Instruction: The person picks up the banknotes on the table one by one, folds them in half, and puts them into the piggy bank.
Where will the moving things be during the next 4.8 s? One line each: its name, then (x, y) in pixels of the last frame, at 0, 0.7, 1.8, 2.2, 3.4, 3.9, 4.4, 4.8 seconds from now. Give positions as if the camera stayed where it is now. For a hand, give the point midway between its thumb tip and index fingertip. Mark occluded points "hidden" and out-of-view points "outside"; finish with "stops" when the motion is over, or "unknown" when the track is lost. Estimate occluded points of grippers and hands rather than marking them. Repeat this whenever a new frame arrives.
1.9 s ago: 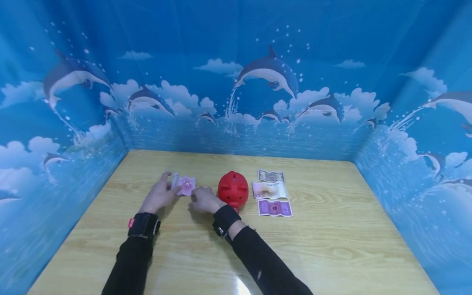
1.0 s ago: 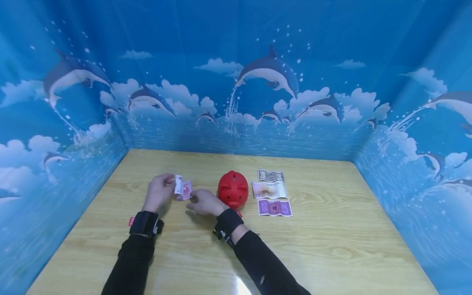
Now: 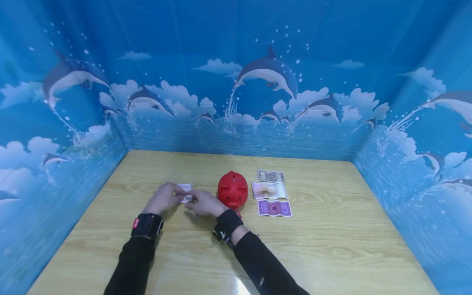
pink banknote: (186, 192) (187, 186) (187, 178) (190, 179) stops
left hand: (183, 197) (176, 181) (181, 176) (186, 178) (193, 181) stops
right hand: (183, 200) (187, 197) (191, 186) stops

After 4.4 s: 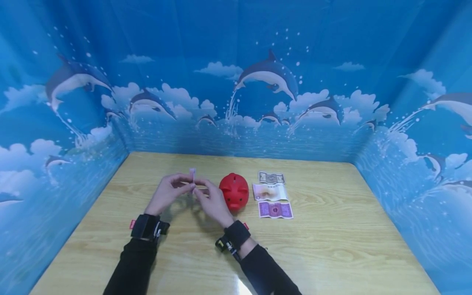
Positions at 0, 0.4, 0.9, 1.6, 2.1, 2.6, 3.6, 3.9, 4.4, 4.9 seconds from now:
pink banknote: (193, 179) (192, 180) (192, 182) (198, 185) (198, 186) (205, 183) (207, 180) (206, 178) stops
right hand: (192, 184) (192, 185) (195, 183) (198, 179) (197, 184) (201, 182) (202, 179) stops

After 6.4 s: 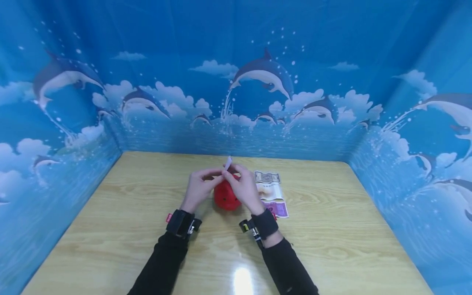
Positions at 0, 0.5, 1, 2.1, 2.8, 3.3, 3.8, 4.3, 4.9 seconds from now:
left hand: (223, 173) (228, 173) (228, 177) (231, 183) stops
right hand: (222, 169) (226, 168) (229, 171) (227, 176) stops

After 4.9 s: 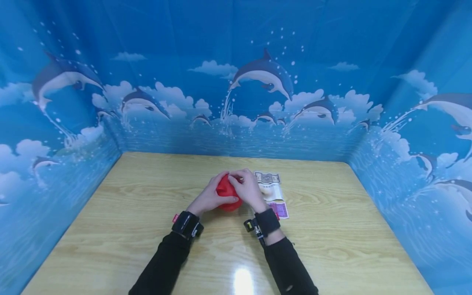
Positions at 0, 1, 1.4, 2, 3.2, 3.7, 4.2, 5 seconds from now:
left hand: (233, 185) (232, 185) (232, 186) (232, 185) (239, 176) (252, 185) (266, 207) (265, 208)
right hand: (227, 176) (228, 177) (228, 178) (235, 182) (261, 187) (269, 201) (272, 211) (272, 210)

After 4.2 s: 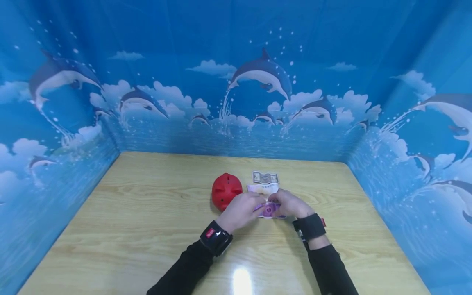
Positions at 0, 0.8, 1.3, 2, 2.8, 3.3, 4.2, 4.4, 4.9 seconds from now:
purple banknote: (269, 211) (269, 210) (267, 210) (265, 191) (265, 183) stops
left hand: (264, 207) (263, 208) (260, 203) (256, 184) (259, 181) (260, 180) (261, 182) (266, 184) (270, 190)
right hand: (270, 211) (271, 210) (270, 205) (268, 190) (264, 178) (264, 175) stops

